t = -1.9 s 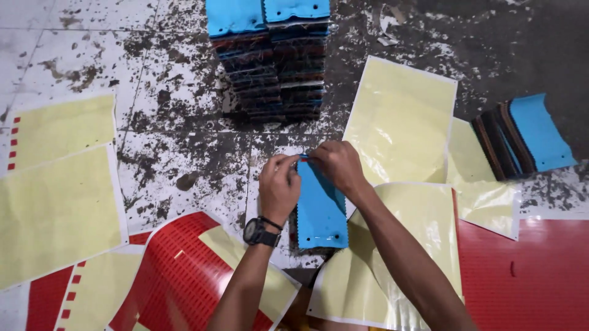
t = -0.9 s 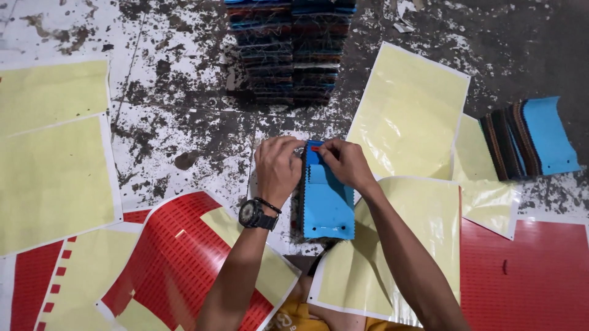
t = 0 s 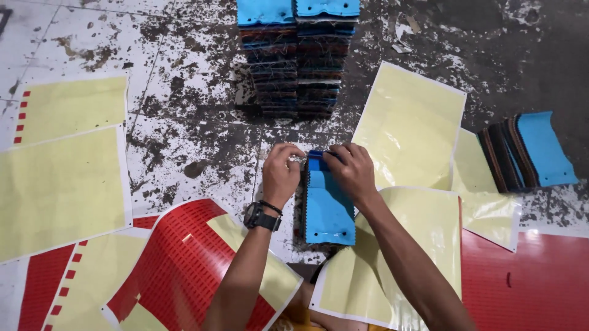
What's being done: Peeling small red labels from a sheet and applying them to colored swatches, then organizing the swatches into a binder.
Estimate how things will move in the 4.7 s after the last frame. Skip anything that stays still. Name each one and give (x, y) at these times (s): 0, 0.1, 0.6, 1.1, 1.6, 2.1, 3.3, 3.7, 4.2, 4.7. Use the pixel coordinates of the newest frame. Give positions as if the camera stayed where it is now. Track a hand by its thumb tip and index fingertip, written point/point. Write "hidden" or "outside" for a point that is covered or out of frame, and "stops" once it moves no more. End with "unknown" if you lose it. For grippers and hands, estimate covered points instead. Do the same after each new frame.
small red label: hidden hidden (314, 171) (317, 156) hidden hidden hidden hidden hidden hidden
small red label: hidden hidden hidden hidden hidden hidden hidden hidden (294, 186) (312, 185)
left hand: (289, 163)/(303, 157) (287, 166)/(300, 156) (303, 169)/(315, 156) (295, 165)/(307, 160) (304, 161)/(314, 158) (296, 162)/(303, 144) (305, 164)/(314, 160) (295, 162)/(309, 156) (300, 155)/(308, 143) (311, 146)/(322, 143)
right hand: (327, 157)/(325, 156) (329, 160)/(329, 164) (323, 172)/(321, 171) (322, 160)/(321, 159) (329, 159)/(326, 150) (327, 190)/(325, 176) (320, 161)/(319, 161) (329, 156)/(328, 156) (327, 196)/(329, 185) (318, 185)/(314, 184)

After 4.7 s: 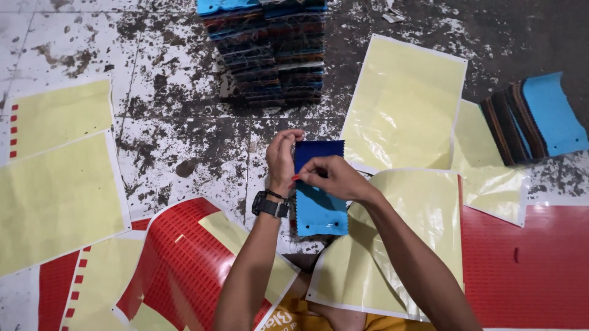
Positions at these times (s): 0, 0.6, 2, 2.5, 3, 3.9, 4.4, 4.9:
small red label: hidden hidden (276, 183) (300, 174) (303, 148) hidden hidden hidden
small red label: hidden hidden (273, 190) (297, 182) hidden hidden (291, 184) (305, 157)
left hand: (292, 137)/(304, 132) (295, 137)/(299, 130) (277, 149)/(281, 139) (299, 135)/(307, 129) (279, 150)/(288, 147) (274, 153)/(286, 147) (294, 138)/(306, 132) (276, 135)/(277, 129)
right hand: (301, 177)/(298, 176) (301, 173)/(301, 170) (317, 157)/(323, 159) (306, 173)/(303, 173) (309, 151)/(308, 150) (311, 143)/(316, 149) (306, 179)/(301, 174) (311, 159)/(310, 160)

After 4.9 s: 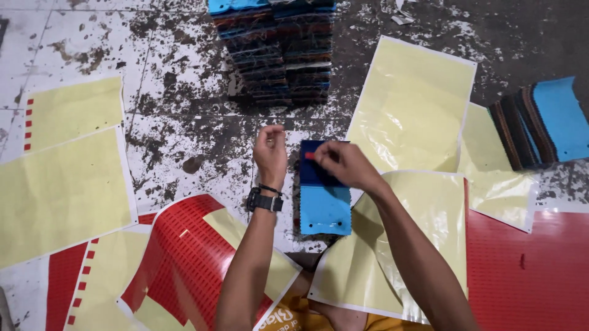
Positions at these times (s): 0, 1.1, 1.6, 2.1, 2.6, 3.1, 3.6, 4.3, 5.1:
yellow backing sheet with a strip of red labels: (396, 246) (396, 246) (396, 246) (396, 246) (396, 246) (392, 252) (411, 249) (418, 249) (443, 252)
left hand: (282, 133)/(283, 127) (285, 155)/(296, 150) (298, 153)/(306, 155) (301, 155)/(307, 153) (326, 172)/(335, 159) (481, 305)/(482, 278) (466, 296)/(471, 282) (459, 299)/(465, 291) (473, 301)/(470, 298)
right hand: (316, 158)/(314, 159) (321, 144)/(325, 148) (326, 200)/(317, 177) (323, 214)/(320, 210) (358, 245)/(361, 219) (475, 304)/(471, 291) (462, 296)/(464, 296) (461, 297)/(463, 302) (462, 302)/(463, 296)

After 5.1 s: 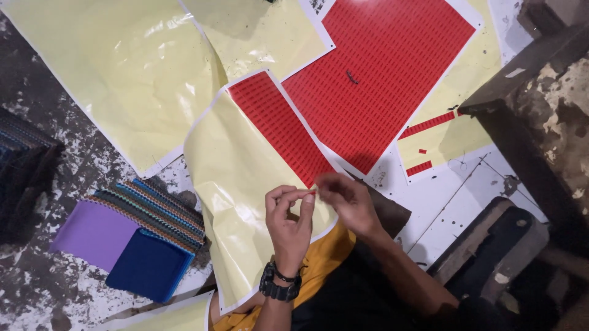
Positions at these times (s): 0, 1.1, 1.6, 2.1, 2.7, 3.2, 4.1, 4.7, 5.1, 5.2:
small red label: hidden hidden (306, 192) (302, 191) (296, 189) (291, 187) (290, 192) stops
small red label: hidden (294, 186) (291, 184) (289, 181) (282, 181) (275, 178) (278, 187) stops
small red label: hidden (286, 180) (288, 180) (274, 174) (268, 174) (263, 174) (256, 174) stops
small red label: hidden hidden (284, 176) (269, 172) (260, 170) (253, 169) (251, 174) stops
left hand: (310, 195)/(309, 194) (303, 199)/(285, 179) (302, 197)/(282, 177) (294, 194)/(272, 175) (292, 191)/(265, 173) (262, 188)/(252, 170) (247, 200)/(251, 174) (238, 204)/(247, 174) stops
right hand: (317, 191)/(315, 183) (303, 185)/(310, 179) (310, 186)/(309, 182) (303, 181)/(311, 177) (300, 177)/(306, 167) (298, 193)/(305, 189) (298, 173)/(300, 171) (300, 173)/(309, 160) (297, 172)/(297, 166) (296, 171)/(297, 166)

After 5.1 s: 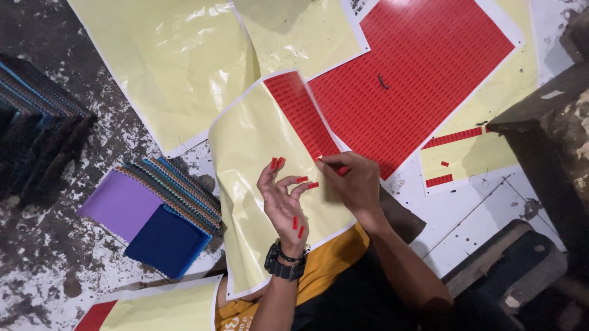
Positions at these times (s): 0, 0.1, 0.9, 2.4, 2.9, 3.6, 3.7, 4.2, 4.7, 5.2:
multicolored fabric swatch book: (155, 215) (155, 215) (155, 215) (154, 223) (149, 226) (147, 227) (146, 228) (156, 220) (138, 235) (138, 236)
small red label: (313, 185) (313, 185) (232, 234) (105, 199) hidden hidden hidden hidden hidden hidden
small red label: (302, 179) (302, 180) (206, 232) hidden hidden (91, 211) (90, 211) hidden hidden hidden
small red label: (281, 163) (281, 163) hidden hidden hidden hidden hidden hidden (65, 238) (88, 221)
small red label: (273, 163) (273, 163) (198, 219) hidden hidden hidden hidden hidden hidden hidden
left hand: (264, 191)/(273, 162) (264, 190)/(273, 162) (184, 264)/(232, 233) (95, 229)/(91, 218) (86, 238)/(63, 228) (85, 239)/(58, 223) (86, 240)/(76, 223) (94, 220)/(96, 212) (63, 255)/(39, 245) (77, 247)/(60, 231)
right hand: (320, 166)/(321, 160) (319, 165)/(321, 160) (253, 232)/(248, 224) (111, 200)/(112, 198) (91, 202)/(95, 204) (94, 210)/(100, 204) (93, 210)/(99, 205) (116, 193)/(93, 185) (133, 235)/(122, 227) (92, 223)/(99, 218)

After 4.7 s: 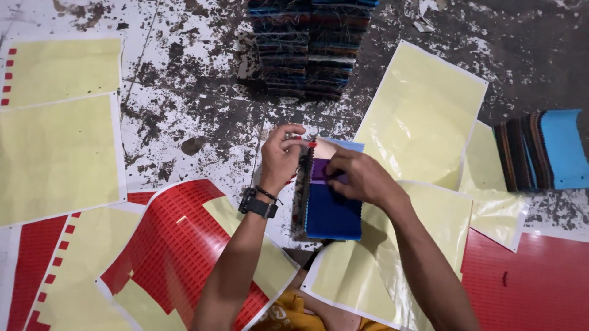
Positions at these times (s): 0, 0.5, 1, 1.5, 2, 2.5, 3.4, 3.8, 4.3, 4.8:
small red label: (311, 144) (325, 150) (323, 147) (322, 144) hidden hidden hidden hidden hidden hidden
small red label: hidden hidden hidden hidden (320, 159) (323, 146) hidden hidden hidden hidden
small red label: hidden hidden hidden hidden (303, 175) hidden hidden (306, 164) (328, 161) hidden
left hand: (291, 148)/(302, 133) (303, 154)/(316, 139) (308, 150)/(316, 148) (299, 152)/(310, 148) (306, 153)/(313, 133) (299, 149)/(312, 144) (297, 150)/(313, 143) (313, 141)/(318, 129) (304, 132)/(308, 124) (308, 149)/(318, 149)
right hand: (331, 185)/(332, 175) (329, 155)/(328, 156) (324, 149)/(325, 147) (338, 145)/(340, 148) (330, 165)/(328, 159) (329, 149)/(329, 149) (339, 146)/(339, 152) (333, 173)/(330, 166) (334, 163)/(331, 161) (323, 150)/(322, 148)

